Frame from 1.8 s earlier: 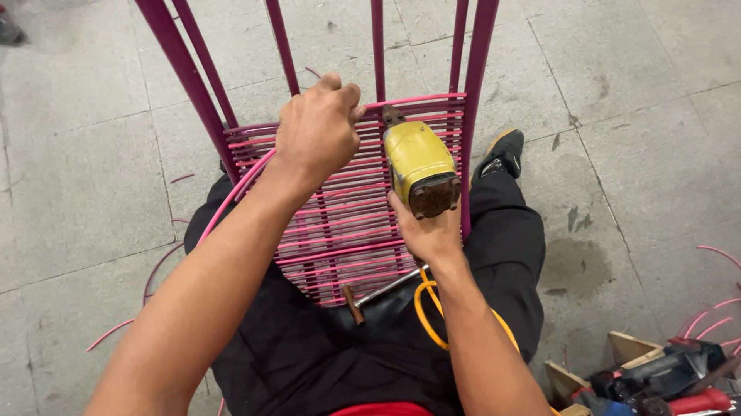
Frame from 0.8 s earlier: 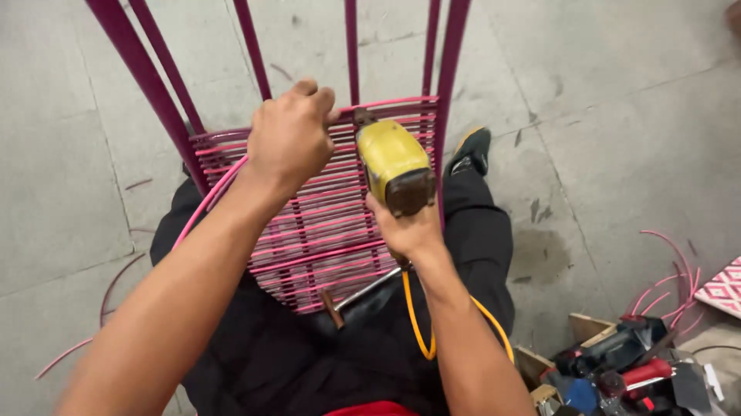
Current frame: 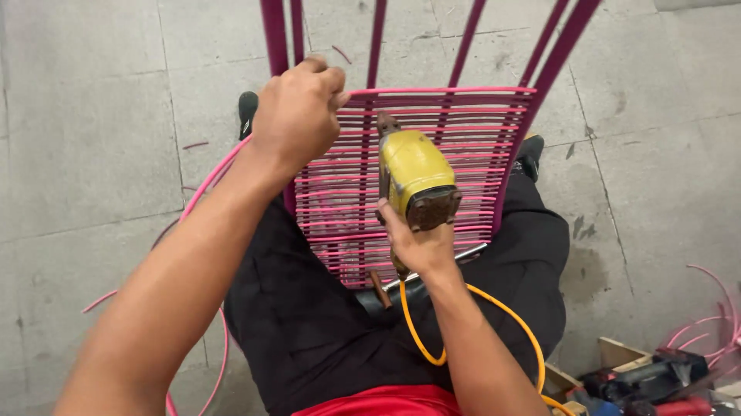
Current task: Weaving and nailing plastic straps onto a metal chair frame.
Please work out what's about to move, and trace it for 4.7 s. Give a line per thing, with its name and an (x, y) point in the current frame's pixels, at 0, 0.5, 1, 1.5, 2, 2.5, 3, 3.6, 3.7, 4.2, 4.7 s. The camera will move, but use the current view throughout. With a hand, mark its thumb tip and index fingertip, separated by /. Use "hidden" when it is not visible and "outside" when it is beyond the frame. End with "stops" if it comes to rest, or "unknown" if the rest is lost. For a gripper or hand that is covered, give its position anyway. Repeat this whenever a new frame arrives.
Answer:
purple metal chair frame with woven straps: (399, 133) (384, 127) (382, 127) (385, 128) (389, 139) (397, 136) (396, 136) (394, 135) (393, 135) (390, 130) (392, 126)
yellow pneumatic nail gun: (417, 177) (408, 158) (408, 155) (401, 152) (391, 188) (363, 175) (359, 161) (362, 160) (362, 160) (372, 163) (347, 152)
long pink plastic strap: (212, 177) (196, 163) (197, 164) (195, 164) (163, 197) (142, 196) (141, 191) (138, 190) (139, 189) (141, 187) (124, 207)
short dark purple plastic strap: hidden (217, 157) (217, 163) (213, 163) (191, 167) (169, 171) (169, 167) (166, 169) (168, 169) (172, 165) (164, 167)
left hand: (344, 91)/(335, 94) (335, 89)/(328, 86) (333, 90)/(326, 84) (330, 85)/(323, 83) (299, 100)/(286, 104) (294, 98)/(278, 96) (295, 100)/(277, 96) (295, 99)/(277, 96) (295, 99)/(277, 96) (296, 100)/(279, 95) (283, 93)/(263, 89)
right hand: (382, 204)/(388, 206) (364, 181)/(372, 179) (363, 179)/(369, 178) (360, 178)/(371, 159) (352, 221)/(364, 199) (325, 206)/(338, 187) (314, 191)/(329, 171) (318, 192)/(323, 191) (319, 191)/(324, 190) (325, 191)/(330, 192) (320, 193)/(325, 170)

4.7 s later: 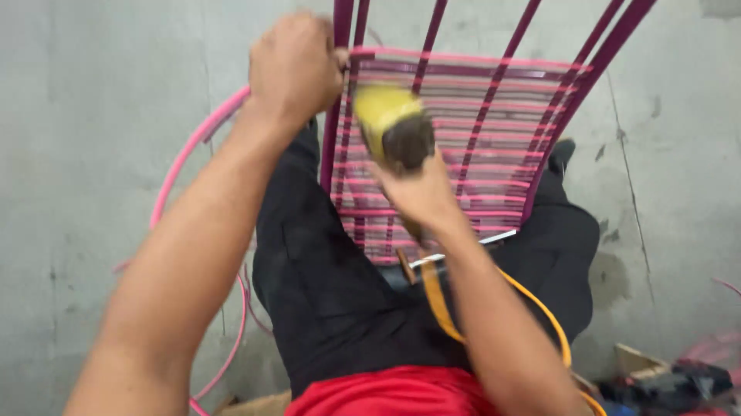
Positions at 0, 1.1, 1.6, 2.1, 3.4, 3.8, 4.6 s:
purple metal chair frame with woven straps: (454, 102) hidden hidden (494, 113) (455, 103) (451, 106) (460, 108)
yellow pneumatic nail gun: (394, 127) (451, 289) (461, 276) stops
long pink plastic strap: (179, 162) hidden hidden (206, 148) (202, 110) (172, 109) (141, 122)
short dark purple plastic strap: (218, 125) hidden hidden (350, 100) (336, 62) (322, 63) (344, 25)
orange-handled cutting pliers: hidden hidden outside hidden (357, 72) (353, 64) (353, 123)
right hand: (371, 167)/(378, 142) (458, 332)/(459, 295) outside (648, 390)/(671, 380) (348, 106)/(365, 99) (344, 101)/(345, 111) (347, 79)/(354, 64)

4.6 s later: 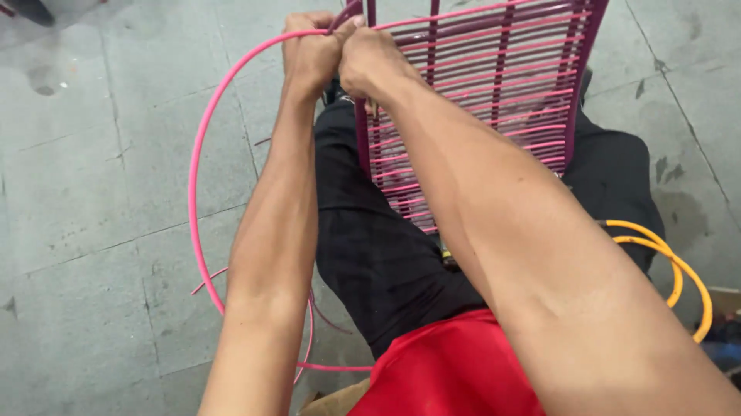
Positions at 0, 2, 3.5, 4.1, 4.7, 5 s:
purple metal chair frame with woven straps: (469, 64) (458, 68) (443, 44) (468, 34) (472, 55) (469, 59)
long pink plastic strap: (199, 139) (279, 319) stops
short dark purple plastic strap: (344, 16) (312, 58) (298, 30) (421, 55) (547, 42) (556, 29)
left hand: (358, 16)/(345, 30) (323, 46)/(323, 36) (313, 25)/(313, 38) (432, 44)/(427, 33) (587, 14)/outside (578, 18)/outside
right hand: (356, 66)/(360, 51) (667, 289)/(667, 272) (377, 42)/(349, 23) (639, 2)/outside outside outside

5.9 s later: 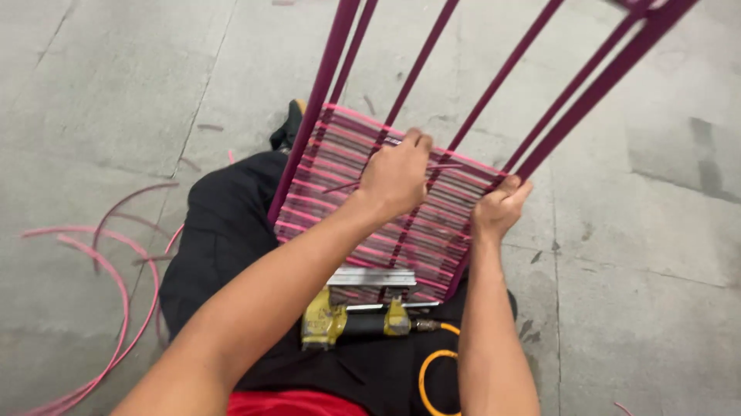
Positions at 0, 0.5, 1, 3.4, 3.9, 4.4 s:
purple metal chair frame with woven straps: (399, 179) (389, 188) (399, 184) hidden hidden (380, 191)
short dark purple plastic strap: (391, 176) (343, 155) (347, 146) hidden hidden hidden
long purple plastic strap: hidden hidden (78, 314) (97, 238) (151, 256) (261, 293)
left hand: (415, 171)/(422, 141) (368, 145)/(361, 128) (371, 144)/(359, 127) (149, 199)/(148, 196) (197, 275)/(197, 272) (269, 294)/(270, 292)
right hand: (516, 173)/(515, 174) (506, 174)/(502, 178) (509, 184)/(503, 184) unknown

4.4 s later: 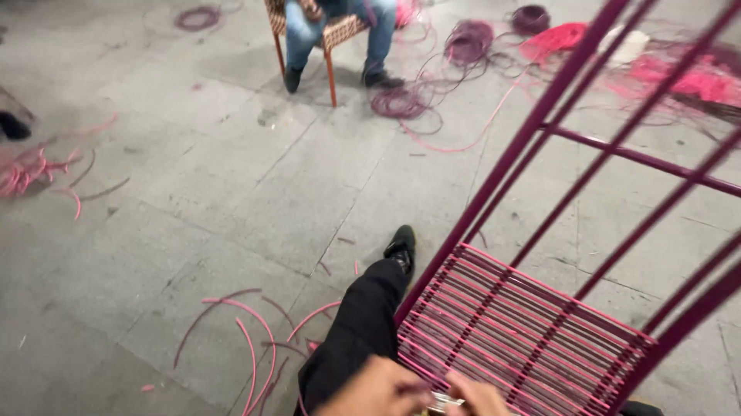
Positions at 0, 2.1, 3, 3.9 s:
short dark purple plastic strap: hidden (477, 360) outside outside
long purple plastic strap: (411, 391) (340, 384) (439, 408) outside
left hand: (424, 394)/(422, 392) (473, 372)/(476, 382) outside outside
right hand: (453, 403)/(452, 378) (511, 403)/(504, 389) outside outside

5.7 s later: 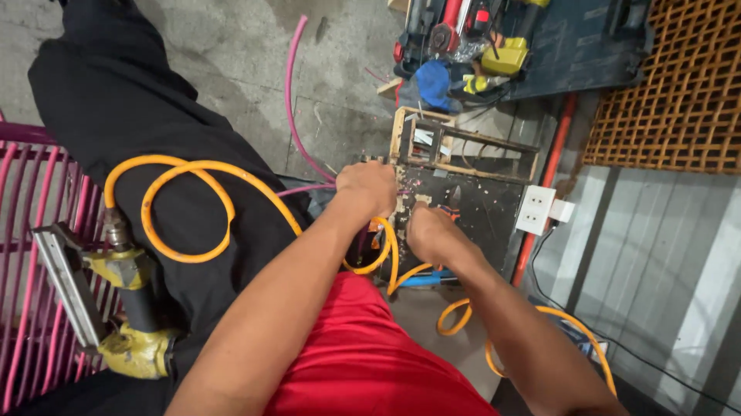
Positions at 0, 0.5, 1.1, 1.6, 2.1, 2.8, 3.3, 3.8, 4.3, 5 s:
purple metal chair frame with woven straps: (35, 208) (35, 208) (35, 208) (35, 208) (35, 208) (35, 208) (35, 208) outside outside outside
yellow pneumatic nail gun: (116, 303) (116, 303) (116, 303) (116, 303) (116, 303) (116, 303) (116, 303) (99, 354) (133, 347) (41, 405)
short dark purple plastic strap: (310, 188) (317, 203) outside outside outside outside hidden hidden hidden hidden
long purple plastic strap: (291, 121) (291, 154) outside outside outside outside outside outside outside outside
orange-handled cutting pliers: (449, 208) (454, 222) hidden hidden hidden hidden hidden hidden hidden hidden
left hand: (379, 201)/(382, 189) (391, 204)/(392, 196) outside outside outside outside outside outside outside outside
right hand: (414, 227)/(422, 225) (417, 238)/(420, 233) (391, 214)/(389, 199) outside outside outside outside (130, 369)/(74, 386) (163, 353)/(110, 363) (183, 330)/(149, 295)

